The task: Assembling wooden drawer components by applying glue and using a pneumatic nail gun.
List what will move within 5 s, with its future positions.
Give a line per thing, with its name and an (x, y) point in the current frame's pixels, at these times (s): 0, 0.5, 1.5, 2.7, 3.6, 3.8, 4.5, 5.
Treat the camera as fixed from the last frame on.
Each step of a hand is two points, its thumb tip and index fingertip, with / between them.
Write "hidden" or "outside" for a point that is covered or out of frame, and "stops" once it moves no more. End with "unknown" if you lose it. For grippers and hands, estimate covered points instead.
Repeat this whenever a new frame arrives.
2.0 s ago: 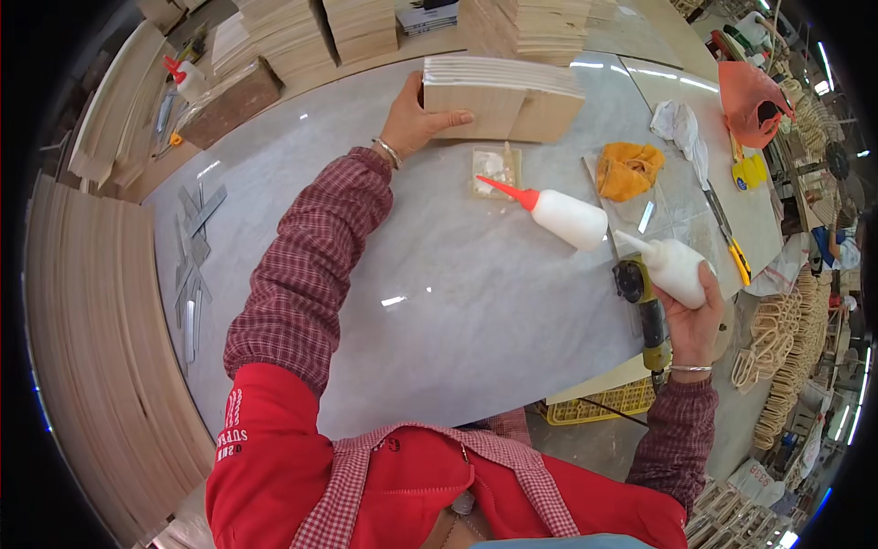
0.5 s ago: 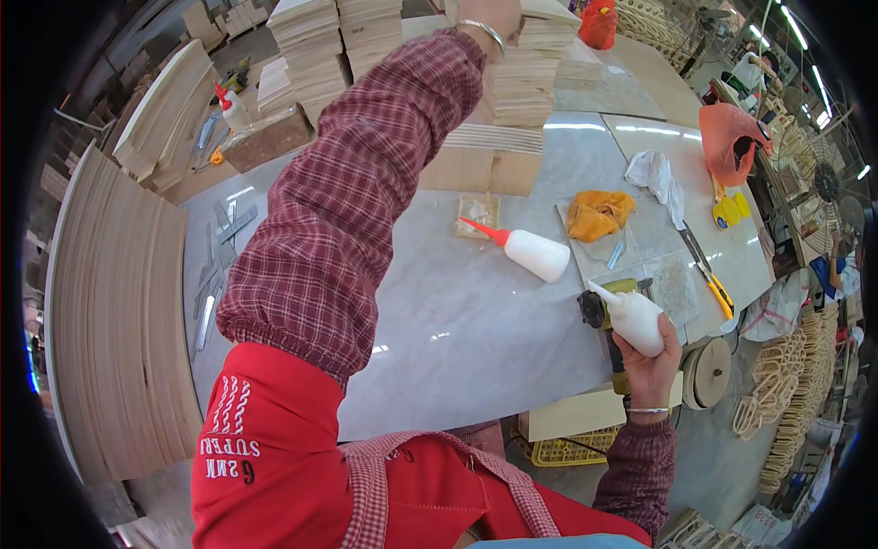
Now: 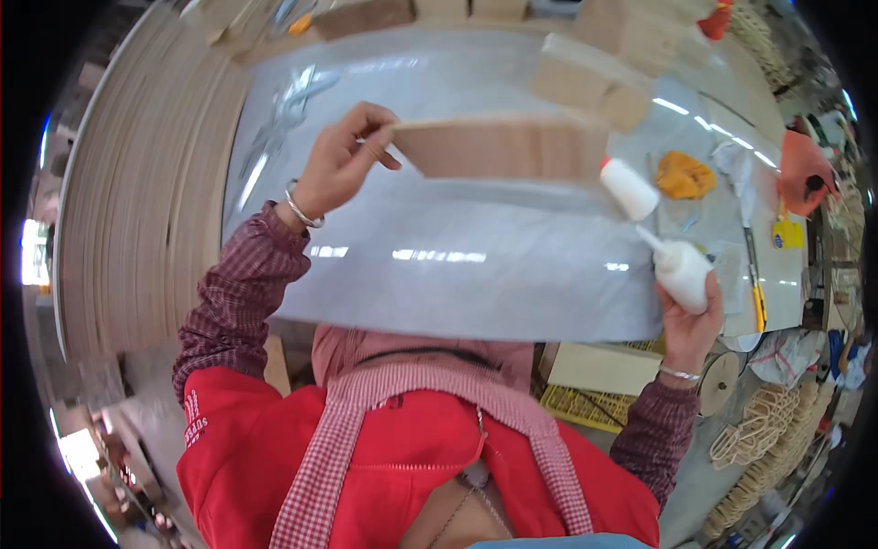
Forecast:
white glue bottle with white nozzle: (682, 273) (540, 225) (513, 210) (648, 281) (672, 191) (677, 194) (683, 156) (683, 156)
small rectangular wooden board: (497, 148) (462, 251) hidden (460, 247) (448, 321) (448, 298) (324, 184) (435, 201)
left hand: (390, 135)/(398, 126) (401, 243)/(400, 230) unknown
right hand: (710, 275)/(694, 257) (561, 213)/(566, 193) (514, 192)/(535, 170) (669, 276)/(675, 256) (698, 186)/(684, 184) (696, 193)/(690, 197) (492, 214)/(489, 201) (513, 245)/(512, 248)

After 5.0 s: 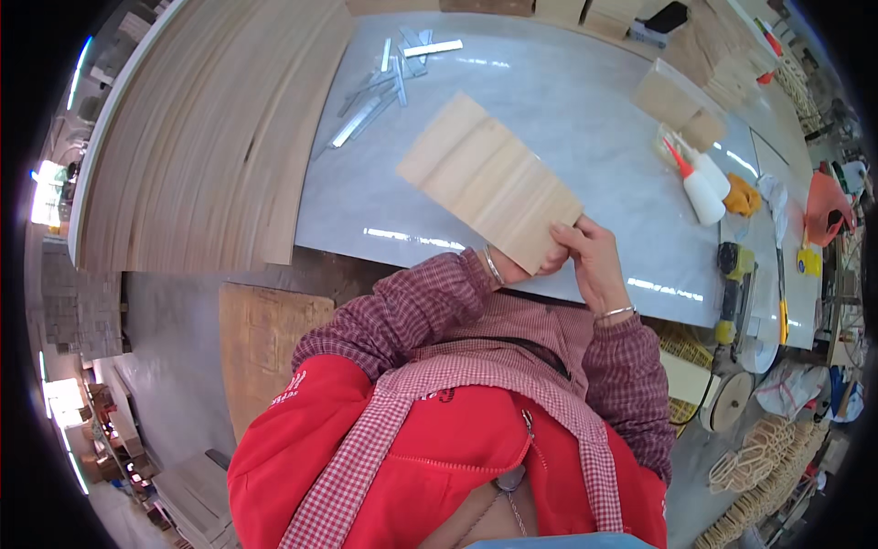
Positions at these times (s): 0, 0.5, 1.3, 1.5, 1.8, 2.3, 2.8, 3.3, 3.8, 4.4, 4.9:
small rectangular wooden board: (490, 181) (537, 187) (541, 209) (553, 213) (560, 223) (582, 248) (587, 265) (569, 267) (513, 248) (493, 237) (494, 236)
long pale wooden panel: (123, 66) (123, 66) (100, 122) (129, 96) (132, 83) (353, 28) (443, 67) (455, 105) (489, 149) (487, 138) (491, 139)
left hand: (533, 201)/(564, 229) (309, 205)/(311, 196) (72, 231)/(85, 221) (79, 198)/(98, 179) (65, 202)/(74, 186) (276, 157)/(288, 140) (386, 172)/(397, 162) (360, 184)/(378, 175) (409, 182)/(422, 159) (410, 187)/(422, 158) (416, 189)/(423, 160)
right hand: (557, 228)/(555, 230) (604, 205)/(597, 199) (607, 223)/(604, 215) (616, 228)/(612, 220) (621, 239)/(616, 229) (639, 265)/(636, 250) (643, 286)/(641, 271) (629, 274)/(624, 259) (582, 253)/(577, 239) (570, 237)/(564, 219) (573, 239)/(568, 222)

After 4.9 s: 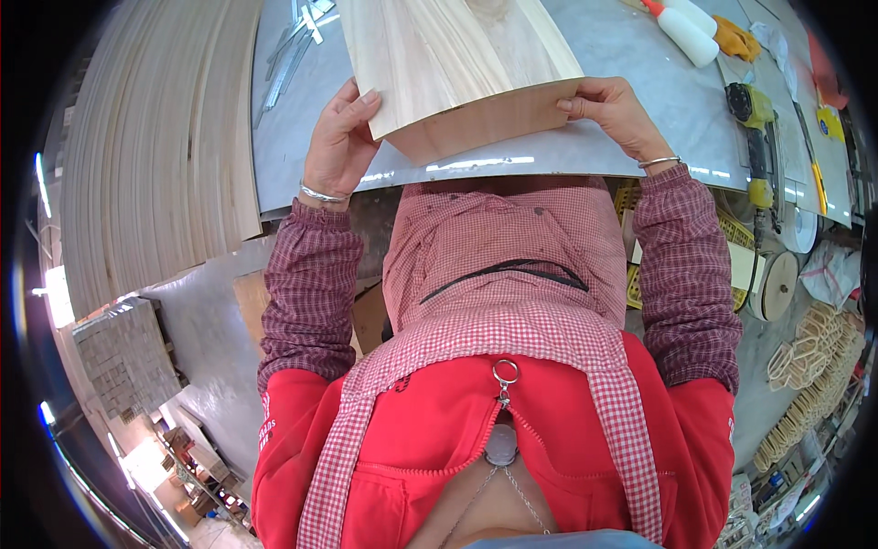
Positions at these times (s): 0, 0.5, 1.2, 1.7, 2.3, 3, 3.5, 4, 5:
small rectangular wooden board: (477, 125) (476, 127) (478, 131) (471, 124) (470, 113) (465, 115) (477, 100) (487, 91) (484, 101)
long pale wooden panel: (450, 41) (449, 44) (451, 48) (442, 53) (436, 41) (437, 46) (443, 30) (452, 17) (449, 35)
left hand: (372, 96)/(376, 72) (377, 102)/(382, 78) (378, 109)/(382, 84) (373, 119)/(363, 91) (390, 136)/(378, 108) (389, 134)/(376, 108) (389, 123)/(379, 96) (392, 114)/(381, 86) (412, 111)/(402, 81)
right hand: (561, 106)/(551, 91) (558, 105)/(550, 90) (559, 111)/(551, 92) (566, 91)/(557, 63) (559, 76)/(549, 61) (558, 74)/(547, 61) (564, 71)/(557, 54) (576, 67)/(577, 54) (559, 71)/(549, 51)

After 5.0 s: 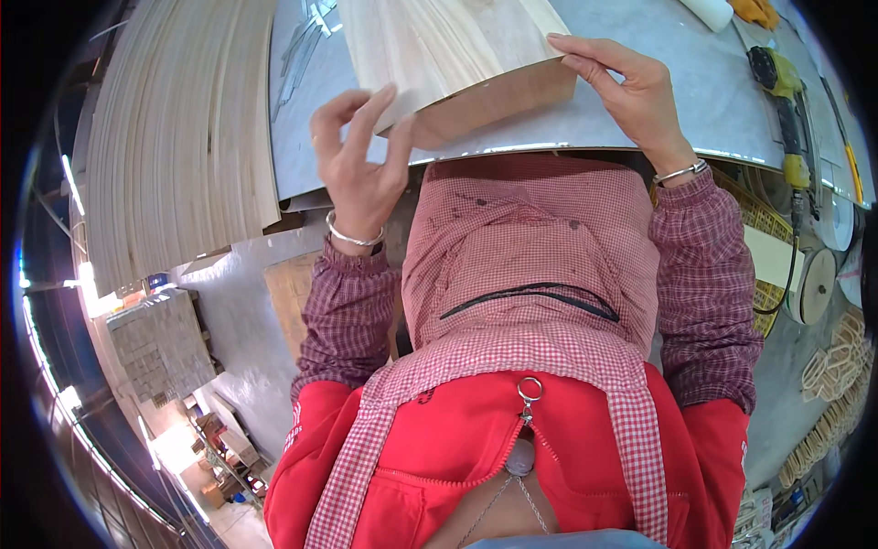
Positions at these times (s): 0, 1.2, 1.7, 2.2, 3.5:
small rectangular wooden board: (487, 106) (482, 129) (485, 131) (488, 130) (499, 103)
long pale wooden panel: (442, 36) (441, 55) (442, 57) (444, 52) (443, 6)
left hand: (411, 120)/(397, 91) (461, 123)/(466, 100) (457, 123)/(464, 101) (456, 119)/(464, 99) (452, 100)/(459, 80)
right hand: (569, 67)/(556, 45) (543, 85)/(528, 77) (540, 90)/(524, 83) (536, 89)/(518, 77) (572, 65)/(559, 43)

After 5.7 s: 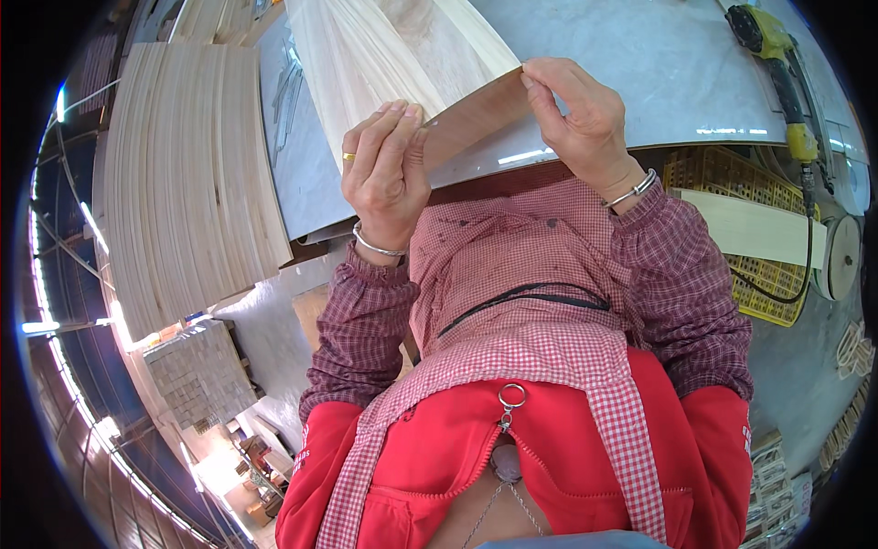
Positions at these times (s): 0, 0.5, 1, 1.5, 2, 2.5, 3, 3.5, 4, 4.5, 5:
small rectangular wooden board: (460, 124) (460, 124) (463, 123) (449, 134) (454, 146) (460, 148) (468, 150) (464, 149) (462, 146) (443, 137) (390, 175)
long pale wooden panel: (391, 48) (392, 48) (394, 49) (387, 70) (390, 82) (392, 84) (397, 83) (393, 83) (392, 78) (375, 74) (352, 136)
yellow and black pneumatic nail gun: (779, 75) (779, 75) (779, 75) (779, 75) (779, 75) (779, 75) (779, 75) (779, 75) (779, 75) (779, 75) (710, 73)
right hand: (536, 85)/(526, 70) (536, 87)/(526, 71) (537, 86)/(526, 69) (516, 83)/(503, 56) (512, 96)/(489, 80) (491, 104)/(467, 85) (486, 105)/(467, 99) (484, 111)/(461, 95) (496, 99)/(472, 80) (611, 59)/(602, 30) (706, 101)/(724, 69)

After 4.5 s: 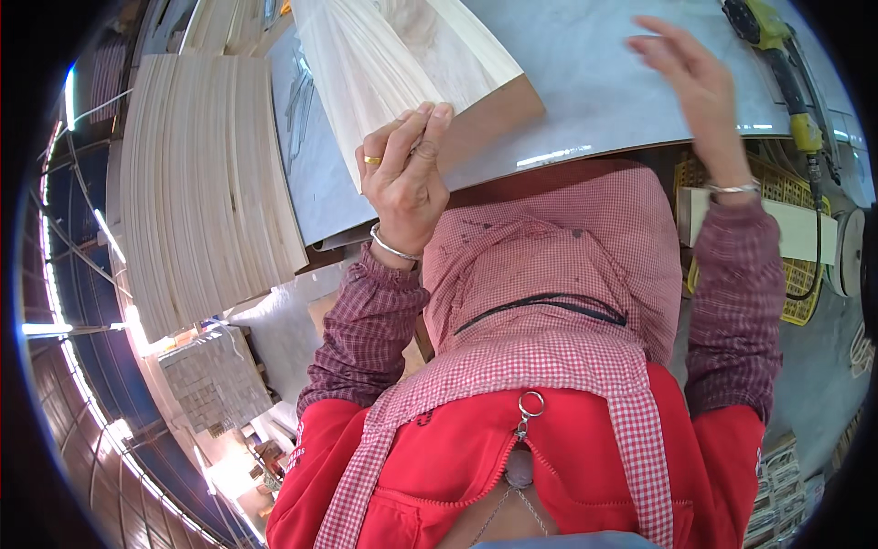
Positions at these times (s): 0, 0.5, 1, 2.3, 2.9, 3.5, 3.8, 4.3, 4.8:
small rectangular wooden board: (473, 128) (412, 172) (418, 177) (425, 170) (427, 170) (427, 167) (429, 168) (413, 175) (411, 177)
long pale wooden panel: (398, 58) (371, 129) (375, 138) (372, 129) (373, 128) (370, 125) (369, 127) stops
yellow and black pneumatic nail gun: (779, 66) (734, 71) (750, 96) (437, 207) (424, 215) (381, 231) (384, 229) (387, 233) (394, 230)
left hand: (435, 139)/(451, 109) (399, 174)/(405, 149) (414, 172)/(415, 150) (412, 166)/(420, 137) (415, 164)/(421, 136) (418, 153)/(415, 140) (418, 151)/(415, 141) (390, 169)/(380, 154) (389, 169)/(376, 154)
right hand: (651, 49)/(640, 18) (738, 99)/(753, 67) (750, 115)/(754, 109) (471, 187)/(502, 189) (459, 205)/(491, 187) (429, 227)/(459, 208) (429, 228)/(460, 208) (445, 227)/(469, 203) (450, 226)/(474, 218)

